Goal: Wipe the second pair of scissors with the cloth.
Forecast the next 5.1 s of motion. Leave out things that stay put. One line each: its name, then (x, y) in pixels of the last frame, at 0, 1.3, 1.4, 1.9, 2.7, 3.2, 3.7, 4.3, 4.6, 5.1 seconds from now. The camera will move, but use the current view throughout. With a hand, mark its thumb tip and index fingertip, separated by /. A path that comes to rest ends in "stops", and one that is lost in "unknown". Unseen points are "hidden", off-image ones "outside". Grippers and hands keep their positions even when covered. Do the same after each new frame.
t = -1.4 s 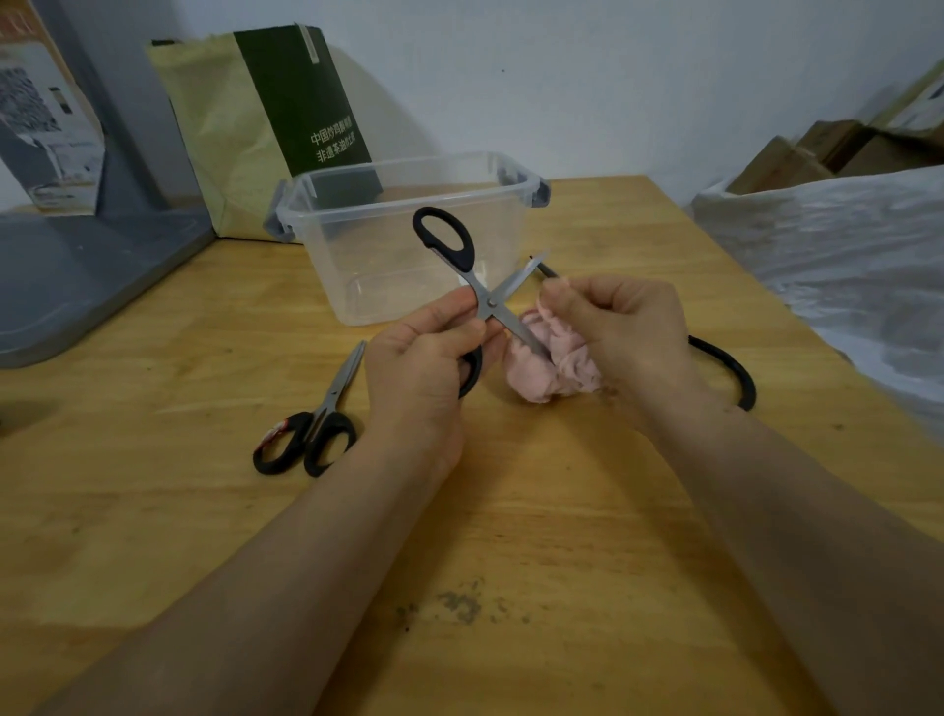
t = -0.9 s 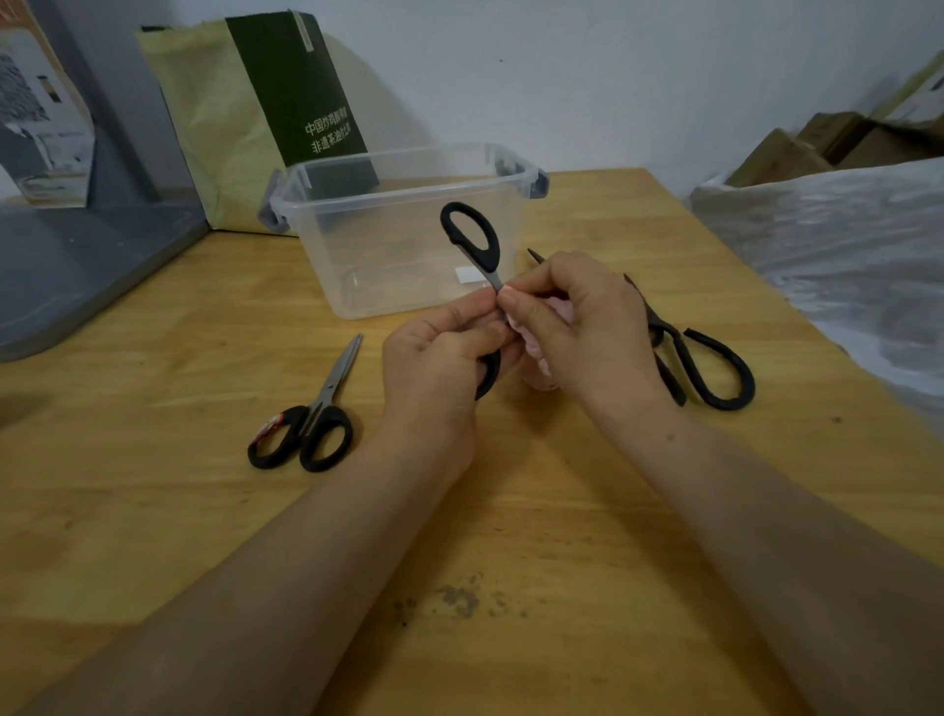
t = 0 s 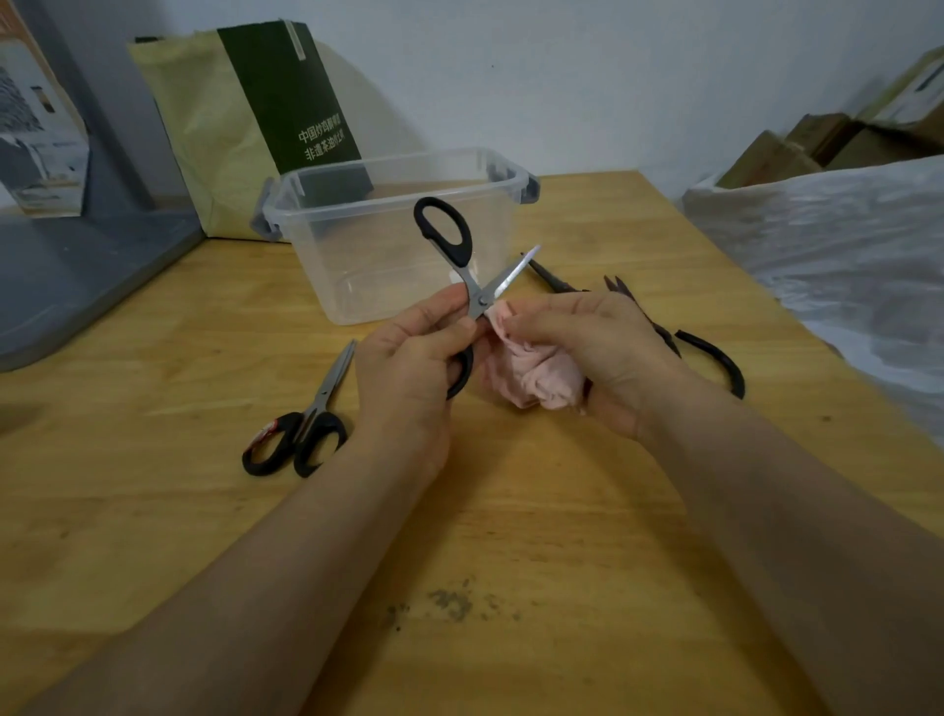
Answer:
black-handled scissors with silver blades: (481, 301) (476, 299) (487, 295) (488, 311) (482, 311) (465, 301) (466, 294) (497, 304) stops
pink cloth: (535, 368) (533, 374) (539, 370) (543, 382) (543, 392) (552, 393) (578, 310) (515, 355) (511, 363) (524, 335)
left hand: (473, 331)/(469, 295) (468, 323)/(465, 291) (475, 323)/(476, 289) (486, 322)/(495, 325) (475, 316)/(487, 325) (459, 306)/(468, 306) (460, 297)/(468, 299) (496, 311)/(518, 313) (501, 317)/(522, 319) (490, 311)/(514, 338)
right hand: (497, 324)/(498, 331) (490, 329)/(501, 337) (497, 325)/(506, 331) (494, 337)/(500, 339) (496, 343)/(508, 356) (500, 338)/(519, 357) (584, 235)/(567, 237) (506, 315)/(496, 310) (503, 306)/(493, 334) (533, 269)/(528, 296)

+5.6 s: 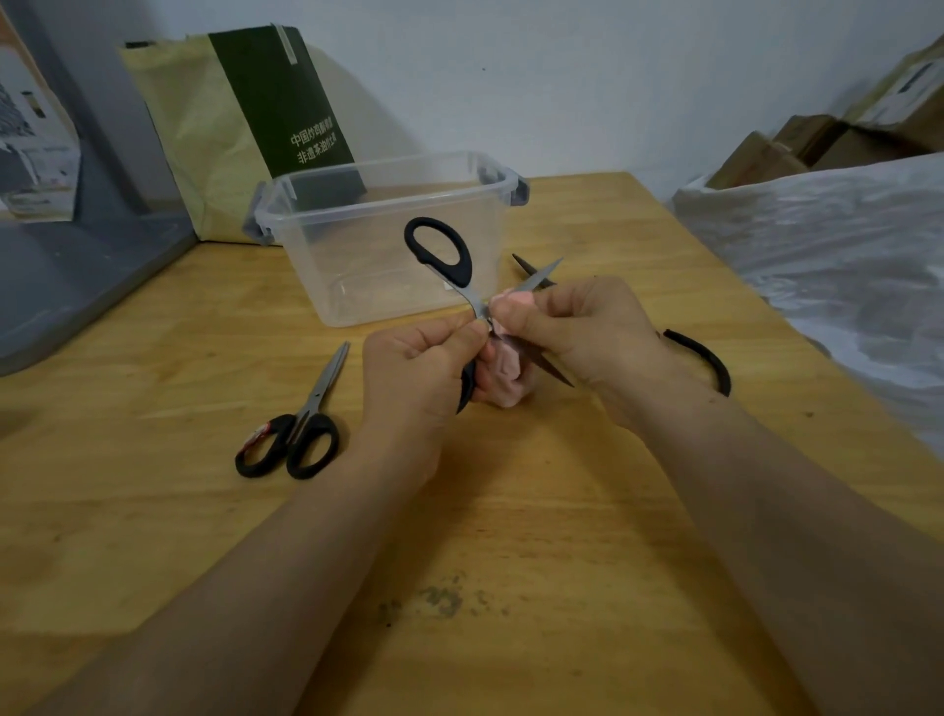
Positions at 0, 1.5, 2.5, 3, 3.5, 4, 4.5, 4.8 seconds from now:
black-handled scissors with silver blades: (488, 317) (501, 320) (500, 324) (482, 315) (482, 314) (469, 304) (444, 296) (436, 293)
pink cloth: (507, 359) (533, 331) (569, 305) (508, 374) (511, 372) (517, 381) (514, 387) (523, 388)
left hand: (481, 323)/(498, 351) (490, 329)/(507, 361) (491, 335)/(503, 354) (480, 327)/(485, 317) (478, 333)/(485, 321) (463, 316)/(472, 310) (440, 305)/(448, 301) (430, 303)/(434, 300)
right hand: (493, 301)/(507, 334) (537, 269)/(533, 298) (612, 246)/(589, 273) (493, 304)/(487, 339) (489, 331)/(488, 340) (489, 322)/(493, 340) (486, 330)/(496, 352) (493, 345)/(507, 355)

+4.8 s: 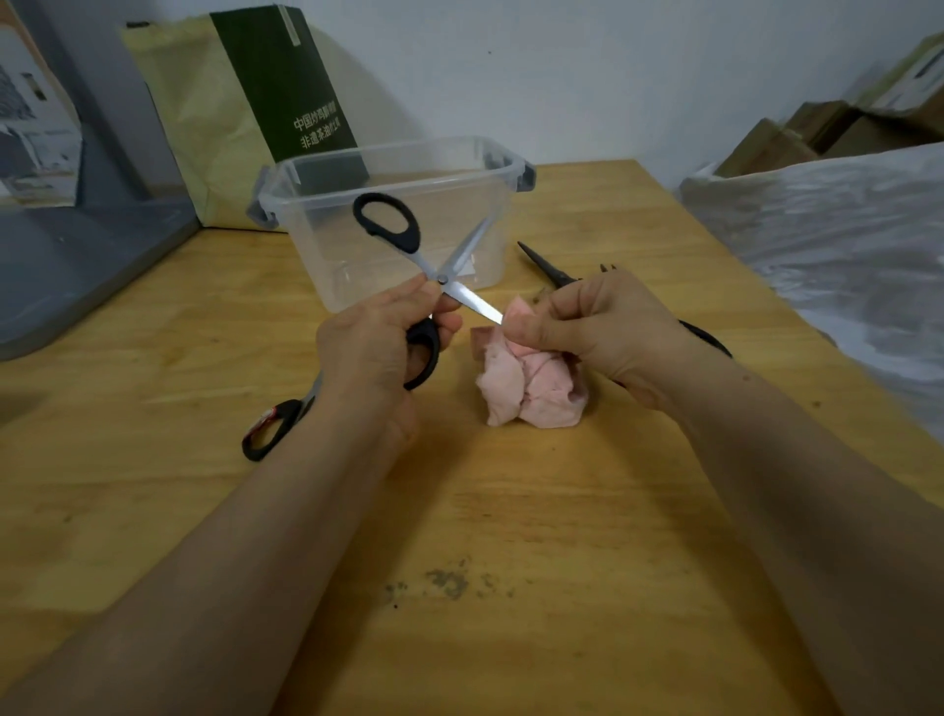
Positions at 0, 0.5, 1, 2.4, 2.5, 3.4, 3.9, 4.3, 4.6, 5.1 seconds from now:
black-handled scissors with silver blades: (443, 279) (488, 307) (496, 312) (485, 323) (490, 327) (497, 334) (498, 335) (487, 338) (493, 320) (483, 336)
pink cloth: (529, 375) (545, 325) (546, 351) (537, 368) (544, 370) (550, 373) (523, 358) (539, 385) (541, 369) (528, 374)
left hand: (437, 289)/(440, 286) (492, 323)/(493, 304) (501, 340)/(512, 308) (492, 353)/(505, 324) (498, 358)/(510, 329) (504, 362)/(517, 338) (499, 365)/(514, 345) (498, 365)/(505, 348) (496, 351)/(502, 332) (496, 366)/(506, 341)
right hand: (499, 331)/(513, 342) (528, 277)/(522, 236) (509, 285)/(507, 288) (488, 318)/(474, 302) (494, 318)/(481, 311) (505, 303)/(490, 308) (503, 303)/(488, 304) (484, 334)/(475, 338) (534, 350)/(523, 364) (487, 338)/(480, 331)

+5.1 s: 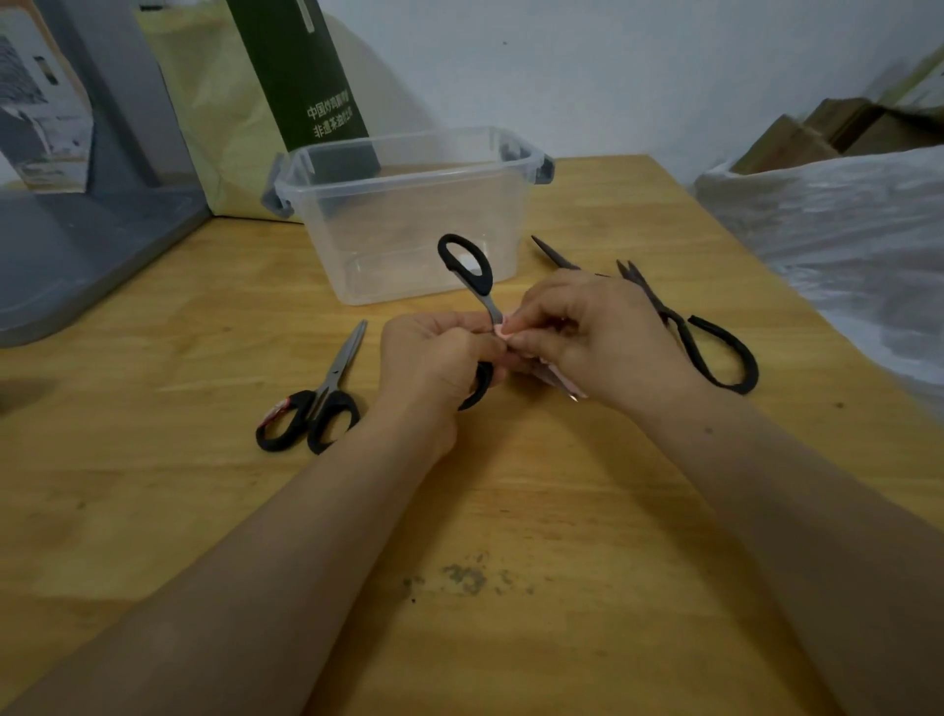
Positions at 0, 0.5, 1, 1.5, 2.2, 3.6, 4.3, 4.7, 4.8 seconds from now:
black-handled scissors with silver blades: (501, 329) (499, 330) (504, 327) (485, 305) (418, 275) (473, 308) (494, 305) stops
pink cloth: (546, 369) (527, 360) (530, 351) (565, 330) (565, 342) (498, 331) (553, 330) (527, 324) (524, 325)
left hand: (513, 360)/(526, 335) (514, 358)/(514, 332) (514, 354)/(518, 327) (490, 329)/(487, 304) (426, 292)/(413, 280) (482, 326)/(480, 319) (501, 331)/(505, 304) (524, 342)/(538, 306) (522, 338)/(535, 308)
right hand: (504, 332)/(497, 324) (499, 330)/(496, 328) (507, 317)/(504, 315) (559, 289)/(557, 283) (574, 317)/(577, 302) (482, 317)/(475, 304) (535, 272)/(520, 267) (496, 306)/(496, 279) (491, 301)/(490, 284)

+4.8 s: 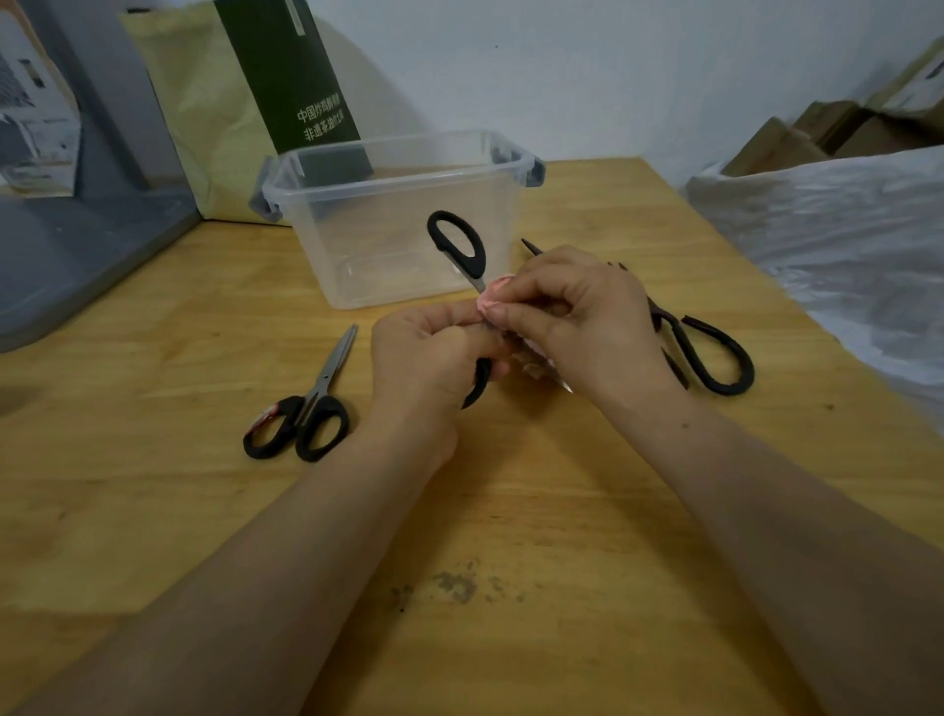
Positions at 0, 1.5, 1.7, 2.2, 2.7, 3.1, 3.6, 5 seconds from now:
black-handled scissors with silver blades: (490, 306) (483, 285) (499, 291) (491, 311) (490, 311) (494, 304) (491, 321) (521, 333)
pink cloth: (515, 328) (565, 359) (550, 374) (541, 394) (533, 398) (535, 392) (534, 400) (567, 388)
left hand: (513, 341)/(525, 311) (491, 316)/(493, 279) (504, 329)/(515, 291) (498, 339)/(523, 318) (494, 345)/(526, 317) (503, 341)/(536, 315) (493, 351)/(514, 334) (516, 359)/(540, 333)
right hand: (482, 304)/(480, 287) (518, 267)/(532, 263) (503, 273)/(495, 264) (506, 318)/(502, 312) (491, 307)/(483, 302) (500, 298)/(495, 293) (508, 328)/(494, 325) (544, 288)/(530, 290)

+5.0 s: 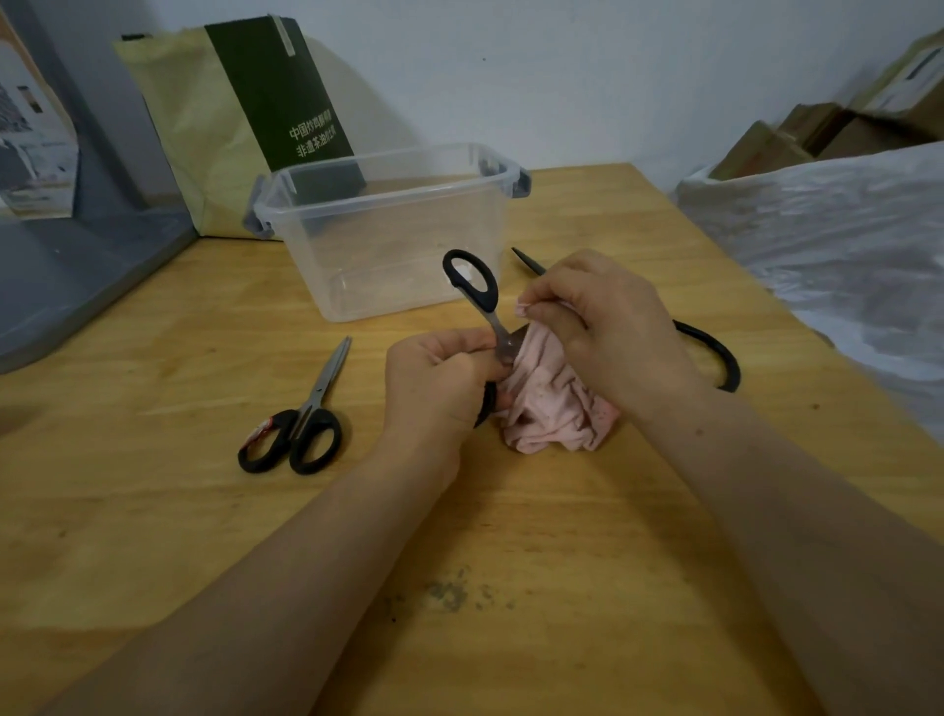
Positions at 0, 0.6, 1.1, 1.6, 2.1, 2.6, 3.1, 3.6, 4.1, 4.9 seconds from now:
black-handled scissors with silver blades: (506, 344) (499, 332) (473, 313) (482, 306) (493, 315) (495, 306) (488, 307) (493, 308) (486, 308) (401, 276)
pink cloth: (555, 396) (552, 388) (521, 390) (529, 378) (540, 395) (540, 395) (529, 402) (536, 404) (536, 408) (555, 413)
left hand: (503, 369)/(524, 344) (495, 357)/(508, 329) (480, 337)/(496, 311) (478, 328)/(477, 297) (491, 334)/(493, 304) (489, 331)/(496, 301) (483, 332)/(485, 298) (486, 335)/(486, 303) (478, 332)/(478, 303) (401, 297)/(395, 273)
right hand: (529, 299)/(516, 300) (536, 290)/(525, 291) (488, 322)/(478, 313) (499, 306)/(505, 299) (496, 340)/(510, 326) (514, 325)/(503, 325) (486, 317)/(477, 351) (489, 323)/(486, 346) (485, 332)/(483, 352) (505, 344)/(513, 357)

